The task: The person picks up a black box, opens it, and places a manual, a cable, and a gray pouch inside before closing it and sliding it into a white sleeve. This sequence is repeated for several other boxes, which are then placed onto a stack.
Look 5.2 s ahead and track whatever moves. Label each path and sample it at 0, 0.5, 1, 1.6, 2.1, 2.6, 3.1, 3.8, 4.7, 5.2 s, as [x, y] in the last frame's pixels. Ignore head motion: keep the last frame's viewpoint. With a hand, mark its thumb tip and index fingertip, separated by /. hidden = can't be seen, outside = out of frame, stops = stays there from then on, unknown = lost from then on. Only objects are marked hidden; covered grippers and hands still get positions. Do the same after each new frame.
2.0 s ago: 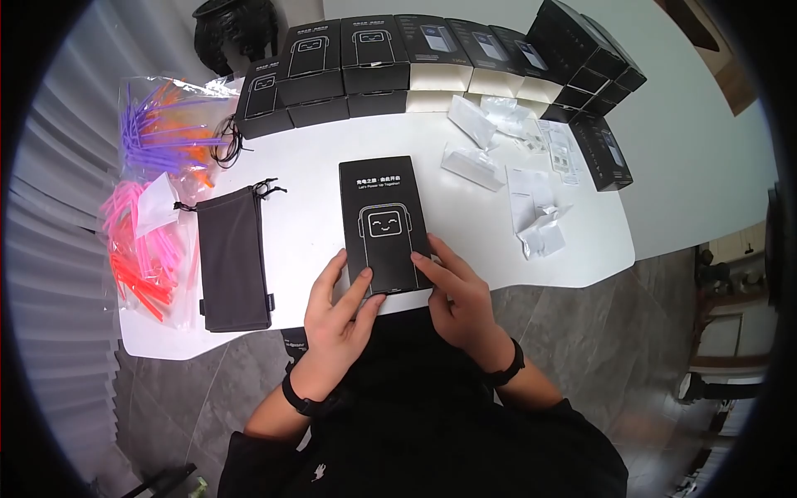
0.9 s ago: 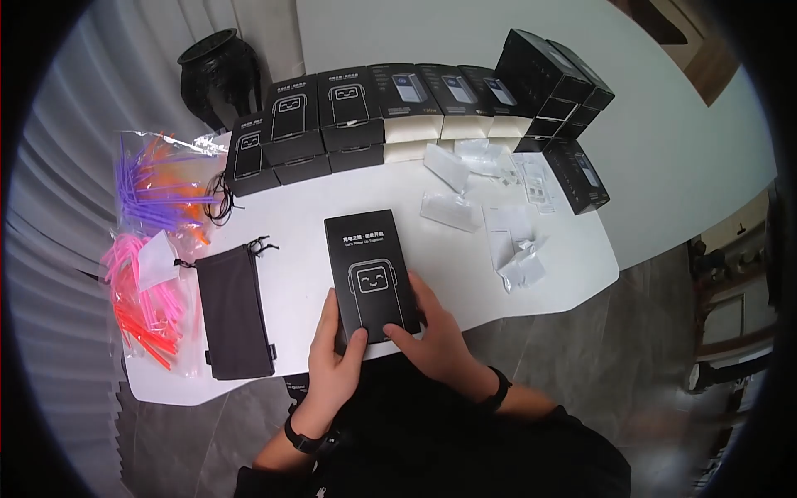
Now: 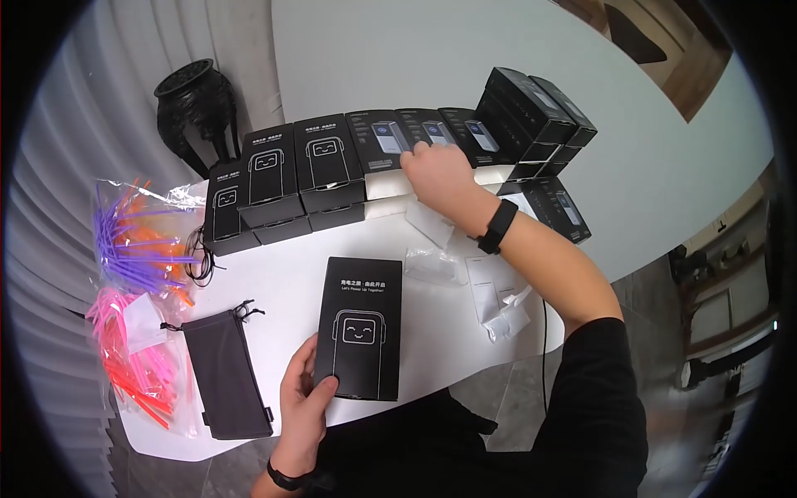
black box with robot drawing: [360, 327] [363, 339] [345, 346] [327, 350] [351, 359] [343, 371] [349, 398] hidden hidden hidden
printed power bank sleeve: [384, 149] [336, 153] [322, 156] [422, 189] [443, 248] [419, 260] [378, 291] [363, 347] [448, 304] [596, 207]
left hand: [336, 382]/[320, 335] [339, 394]/[324, 348] [319, 402]/[302, 356] [297, 419]/[272, 360] [313, 415]/[302, 363] [294, 416]/[297, 361] [352, 422]/[303, 341] [372, 414]/[326, 343] [475, 358]/[428, 302] [606, 278]/[592, 242]
right hand: [419, 173]/[419, 168] [379, 179]/[378, 174] [334, 157]/[377, 137] [446, 236]/[412, 219] [436, 293]/[422, 283] [422, 308]/[402, 301] [390, 354]/[378, 323] [420, 415]/[401, 340] [502, 365]/[509, 298] [624, 222]/[613, 224]

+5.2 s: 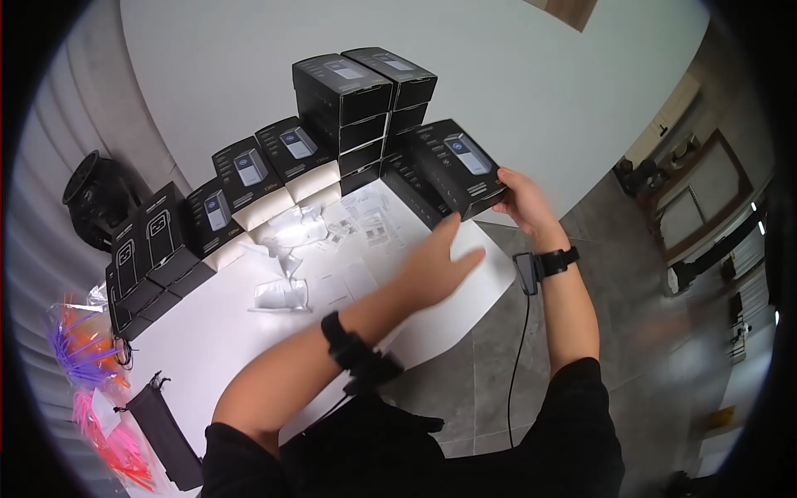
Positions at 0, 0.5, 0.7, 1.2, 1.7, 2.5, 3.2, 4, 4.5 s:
printed power bank sleeve: [456, 166] [438, 169] stops
black box with robot drawing: [130, 259] [130, 259] [130, 259] [130, 259] [130, 259] [127, 277] [154, 363] [196, 415] [210, 401]
left hand: [476, 254]/[452, 213] [410, 309]/[402, 274] [398, 318]/[392, 284] [290, 357]/[292, 327] [94, 326]/[92, 309] [124, 319]/[110, 303] [171, 424]/[145, 399] [163, 415]/[125, 382] [198, 406]/[174, 377]
right hand: [501, 170]/[487, 178] [482, 167]/[471, 176] [477, 166]/[466, 174] [420, 216]/[405, 198] [142, 320]/[129, 299] [143, 319]/[141, 288] [197, 422]/[175, 370] [204, 403]/[171, 352] [223, 410]/[204, 394]

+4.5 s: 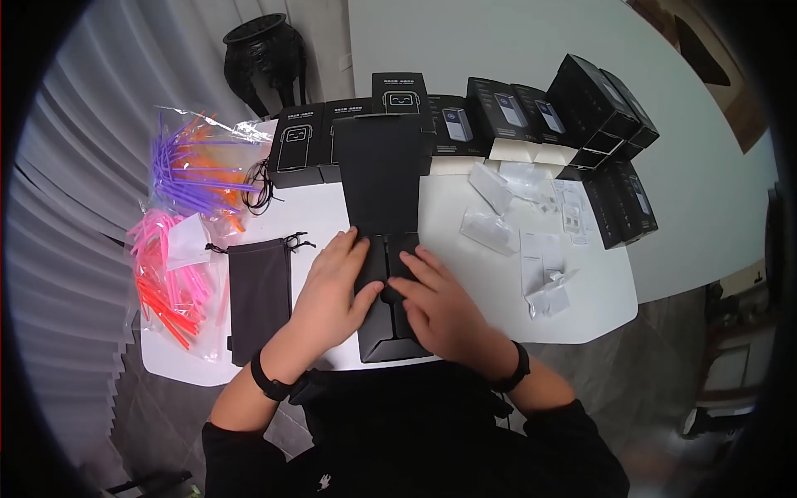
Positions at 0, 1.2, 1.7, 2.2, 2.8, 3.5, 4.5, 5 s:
white folded manual: [572, 214] [572, 214] [572, 214] [572, 206] [583, 197] [409, 285] [391, 297] [371, 309]
left hand: [375, 288]/[364, 246] [341, 320]/[340, 305] [350, 313]/[343, 284] [575, 310]/[561, 291] [547, 299]/[544, 278] [389, 303]/[395, 303] [395, 354]/[388, 324] [318, 346]/[313, 329]
right hand: [411, 303]/[398, 279] [456, 318]/[447, 294] [504, 303]/[506, 269] [566, 223]/[588, 215] [580, 217]/[587, 214] [428, 313]/[426, 271] [396, 290]/[383, 268] [382, 280]/[375, 254]

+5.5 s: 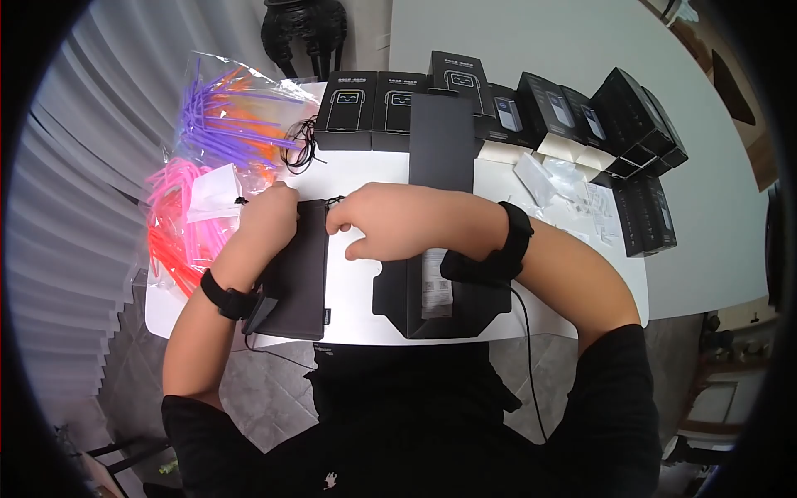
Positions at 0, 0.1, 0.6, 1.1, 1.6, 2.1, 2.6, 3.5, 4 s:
gray drawstring pouch: [295, 268] [296, 270] [366, 253] [477, 277] [511, 281] [506, 286] [508, 283] [507, 259] [514, 276]
cable in translucent white wrapper: [592, 288] [592, 288] [592, 288] [592, 288] [592, 288] [582, 290] [616, 294] [523, 273] hidden
left hand: [292, 216]/[289, 205] [287, 211]/[289, 207] [324, 233]/[339, 215] [480, 264]/[503, 255] [493, 281]/[513, 274] [486, 284]/[506, 280] [483, 279]/[513, 271] [505, 285]/[525, 269] [508, 309]/[543, 284]
right hand: [355, 253]/[342, 233] [359, 253]/[346, 233] [405, 279]/[416, 239] [509, 316]/[516, 294] [604, 266]/[603, 255] [581, 307]/[590, 281] [608, 305]/[614, 299] [517, 272]/[522, 263] [509, 283]/[516, 265]

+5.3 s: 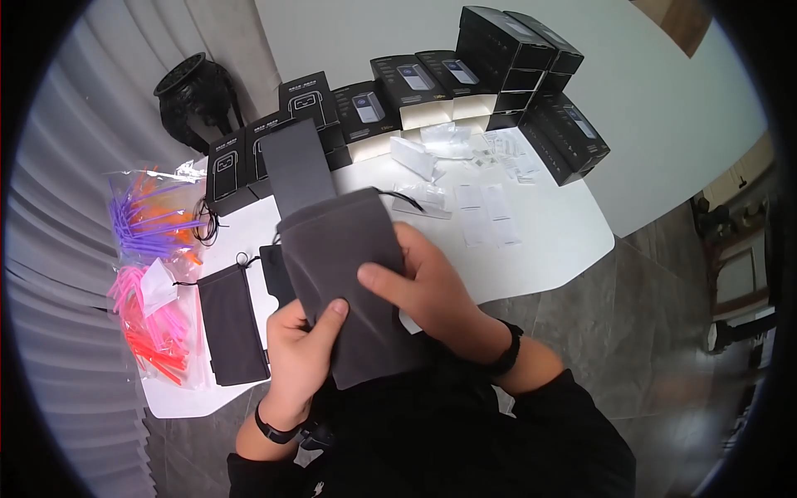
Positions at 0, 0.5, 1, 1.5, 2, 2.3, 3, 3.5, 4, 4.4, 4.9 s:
gray drawstring pouch: [352, 286] [362, 286] [367, 283] [374, 287] [375, 298] [381, 300] [375, 290] [379, 310] [378, 310] [363, 243] [347, 235]
left hand: [342, 303]/[348, 299] [350, 284]/[357, 276] [353, 301]/[355, 290] [355, 317]/[358, 299] [354, 311]/[356, 300] [360, 308]/[357, 306] [316, 298]/[324, 293] [319, 289]/[319, 301] [314, 260]/[336, 229] [341, 276]/[355, 257] [319, 244]/[328, 228]
right hand: [361, 271]/[358, 245] [374, 277]/[371, 258] [367, 297]/[361, 270] [373, 307]/[367, 275] [374, 310]/[362, 273] [375, 314]/[360, 269] [409, 290]/[390, 268] [424, 289]/[399, 297] [414, 295]/[390, 265] [383, 256]/[369, 227] [369, 228]/[361, 227]

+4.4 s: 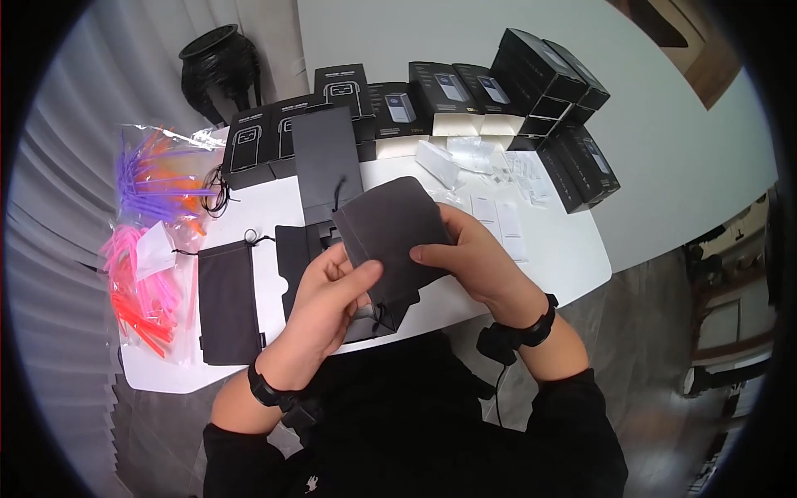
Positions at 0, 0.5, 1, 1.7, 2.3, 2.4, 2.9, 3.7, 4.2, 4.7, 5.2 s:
gray drawstring pouch: [394, 237] [377, 226] [374, 228] [334, 266] [341, 278] [340, 278] [341, 278] [339, 270] [345, 280] [344, 283] hidden
left hand: [369, 266]/[381, 250] [349, 231]/[359, 217] [323, 233]/[330, 236] [357, 354]/[361, 318] [367, 348]/[349, 318] [369, 348]/[352, 317] [372, 345]/[357, 311] [354, 326]/[348, 316] [342, 328]/[279, 270] [329, 335]/[291, 277] [370, 347]/[356, 294]
right hand: [412, 253]/[400, 222] [403, 223]/[392, 221] [408, 213]/[402, 209] [346, 254]/[346, 237] [350, 269]/[348, 257] [350, 269]/[347, 257] [351, 273]/[341, 265] [364, 304]/[371, 302] [381, 306]/[371, 304] [406, 272]/[390, 267] [377, 304]/[372, 294]

